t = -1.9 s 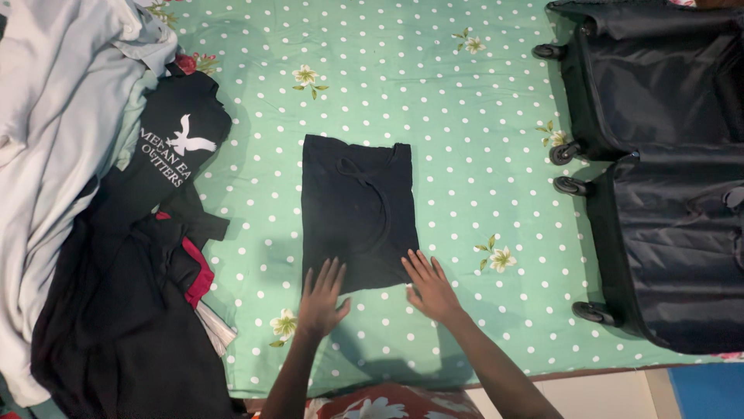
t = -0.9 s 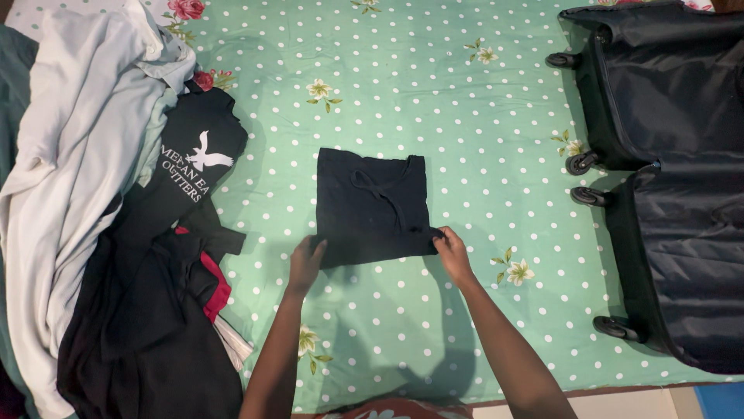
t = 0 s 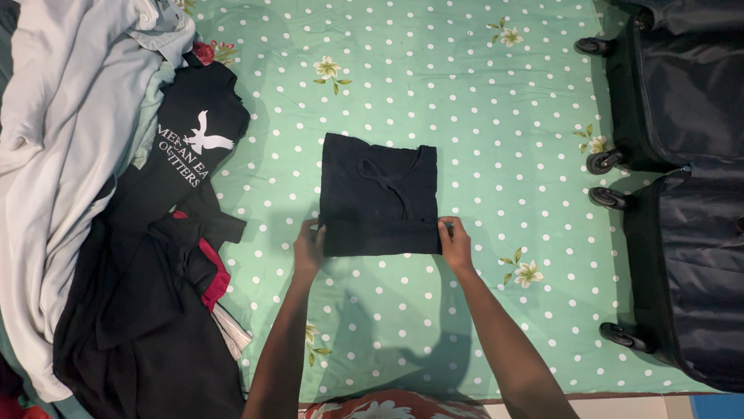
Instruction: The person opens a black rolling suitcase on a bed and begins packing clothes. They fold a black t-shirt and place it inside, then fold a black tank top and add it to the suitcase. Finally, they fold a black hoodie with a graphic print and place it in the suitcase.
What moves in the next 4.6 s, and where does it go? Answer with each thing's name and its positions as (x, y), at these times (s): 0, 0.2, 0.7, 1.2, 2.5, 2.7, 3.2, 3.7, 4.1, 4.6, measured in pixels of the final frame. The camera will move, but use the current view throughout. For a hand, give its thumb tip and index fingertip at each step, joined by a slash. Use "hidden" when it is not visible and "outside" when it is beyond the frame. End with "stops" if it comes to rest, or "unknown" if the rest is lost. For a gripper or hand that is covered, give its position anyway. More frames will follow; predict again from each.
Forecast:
black top with thin tie strings: (379, 198) (378, 201) (376, 201) (378, 181) (381, 214) (378, 212) (381, 206) (376, 210) (392, 244) (453, 335)
left hand: (323, 229)/(317, 222) (327, 235)/(312, 218) (344, 260)/(350, 233) (331, 208)/(327, 198) (339, 246)/(339, 233) (334, 231)/(328, 220) (327, 194)/(316, 187) (328, 207)/(326, 208) (330, 242)/(340, 232) (376, 324)/(380, 300)
right hand: (440, 224)/(442, 222) (439, 230)/(448, 216) (425, 256)/(413, 231) (435, 206)/(437, 204) (439, 244)/(434, 228) (436, 230)/(438, 216) (435, 197)/(441, 196) (427, 198)/(435, 209) (462, 230)/(456, 226) (534, 321)/(529, 315)

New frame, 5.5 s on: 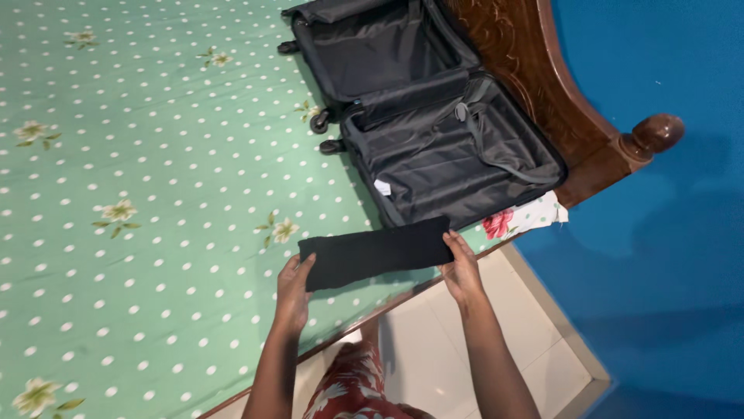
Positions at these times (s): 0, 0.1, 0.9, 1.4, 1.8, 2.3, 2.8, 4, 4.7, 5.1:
black top with thin tie strings: (375, 253) (385, 239) (429, 148) (416, 140) (414, 115) stops
black rolling suitcase: (416, 99) (416, 99) (416, 99) (416, 99) (416, 99) (416, 99) (416, 99) (409, 98) (363, 110) (363, 110)
gray suitcase strap: hidden hidden (364, 144) (356, 143) (350, 142) (340, 140) (340, 183) (361, 178) stops
gray suitcase strap: (478, 142) (478, 142) (478, 142) (478, 142) (480, 129) (496, 122) (533, 133) (526, 116) hidden hidden
left hand: (311, 257)/(301, 254) (322, 244)/(314, 241) (382, 155)/(380, 159) (373, 144)/(359, 147) (383, 154)/(365, 136) (339, 163)/(337, 141) (344, 203)/(338, 209) (366, 196)/(355, 200) (312, 362)/(304, 356) outside/(232, 411)
right hand: (448, 236)/(446, 231) (456, 223)/(453, 218) (469, 140)/(469, 139) (448, 134)/(447, 134) (458, 127)/(463, 114) (505, 125)/(501, 115) (534, 134)/(535, 141) (522, 134)/(529, 127) (339, 260)/(326, 250) (267, 306)/(251, 282)

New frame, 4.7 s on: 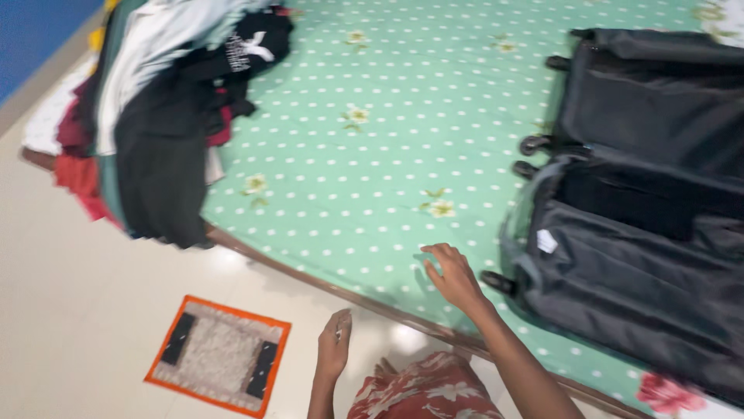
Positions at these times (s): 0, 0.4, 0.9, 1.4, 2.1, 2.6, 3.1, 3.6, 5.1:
black tank top: (238, 102) (238, 102) (238, 102) (238, 102) (243, 108) (247, 103) (251, 100) (245, 118) (331, 158)
left hand: (348, 319)/(347, 311) (282, 305)/(283, 296) (256, 254)/(259, 249) (244, 187)/(246, 183) (252, 132)/(251, 107) (263, 131)/(266, 122) (256, 123)/(260, 97) (262, 123)/(266, 84) (292, 147)/(289, 152)
right hand: (427, 265)/(424, 250) (356, 257)/(361, 232) (319, 225)/(326, 200) (302, 201)/(315, 178) (285, 175)/(299, 161) (274, 167)/(284, 152) (315, 137)/(322, 136) (299, 148)/(291, 136) (385, 198)/(396, 203)

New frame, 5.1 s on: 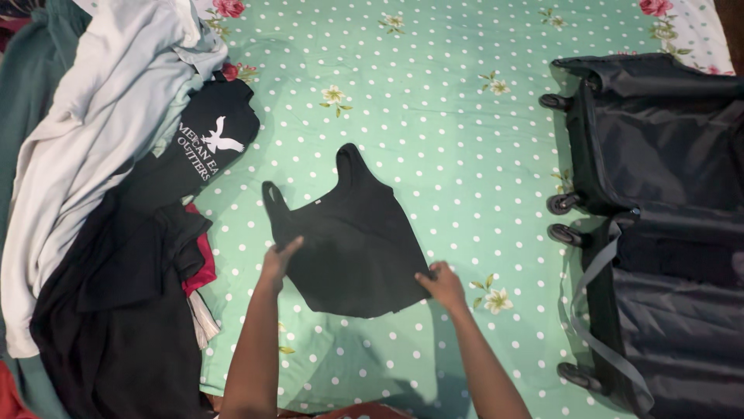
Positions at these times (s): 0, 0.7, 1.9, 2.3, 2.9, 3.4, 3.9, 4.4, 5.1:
black tank top: (352, 247) (368, 224) (393, 276) (387, 267) (398, 276) (406, 255) (401, 226) (400, 233) (394, 244)
left hand: (298, 241)/(289, 242) (306, 259)/(305, 254) (322, 288)/(320, 281) (273, 284)/(258, 278) (366, 214)/(357, 196) (369, 195)/(366, 188) (374, 187)/(366, 163) (321, 268)/(310, 253) (289, 264)/(283, 255)
right hand: (420, 274)/(432, 274) (435, 276)/(424, 271) (461, 332)/(473, 319) (472, 305)/(476, 296) (469, 236)/(465, 241) (482, 219)/(472, 220) (449, 204)/(465, 190) (458, 287)/(469, 283) (464, 309)/(466, 312)

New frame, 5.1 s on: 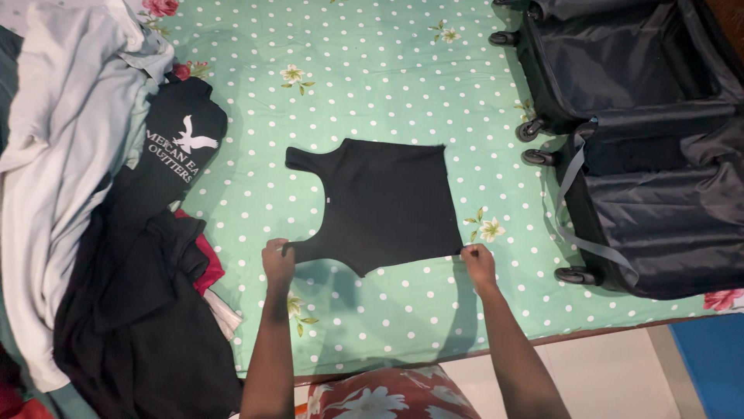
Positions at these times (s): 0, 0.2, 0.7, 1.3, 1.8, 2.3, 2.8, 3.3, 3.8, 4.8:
black tank top: (386, 205) (388, 204) (392, 205) (382, 185) (383, 178) (384, 179) (376, 196) (382, 197) (389, 184) (396, 194)
left hand: (291, 247)/(283, 240) (301, 250)/(284, 241) (317, 266)/(312, 236) (291, 233)/(290, 225) (291, 191)/(290, 190) (281, 219)/(286, 212) (284, 266)/(289, 259) (288, 268)/(288, 262) (311, 251)/(309, 236) (404, 248)/(412, 225)
right hand: (462, 249)/(465, 251) (458, 251)/(462, 249) (449, 266)/(447, 242) (454, 220)/(453, 216) (444, 187)/(450, 192) (458, 206)/(457, 205) (369, 177)/(367, 172) (310, 180)/(313, 165) (369, 157)/(372, 158) (399, 271)/(401, 273)

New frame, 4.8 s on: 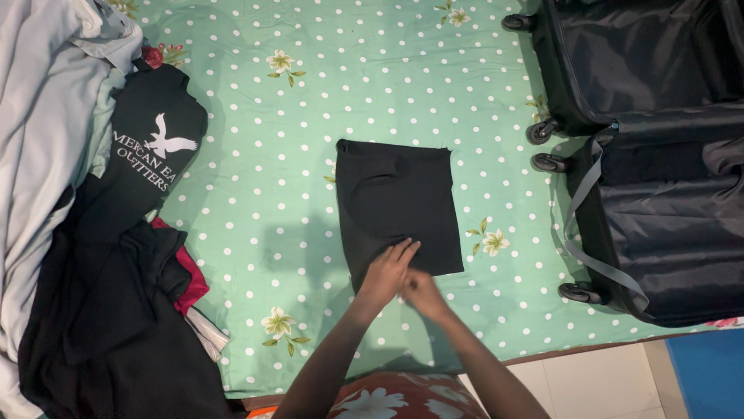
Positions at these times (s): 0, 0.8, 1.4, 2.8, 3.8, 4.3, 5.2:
black tank top: (398, 209) (403, 209) (403, 198) (402, 195) (400, 168) (396, 163) (405, 175)
left hand: (405, 268)/(414, 243) (398, 262)/(402, 245) (387, 289)/(387, 250) (362, 236)/(360, 229) (352, 152)/(339, 142) (361, 191)/(378, 161) (354, 170)/(346, 165)
right hand: (398, 286)/(400, 287) (396, 169)/(401, 169) (421, 222)/(419, 203) (440, 236)/(438, 228) (448, 151)/(457, 142) (427, 196)/(413, 168) (447, 173)/(452, 177)

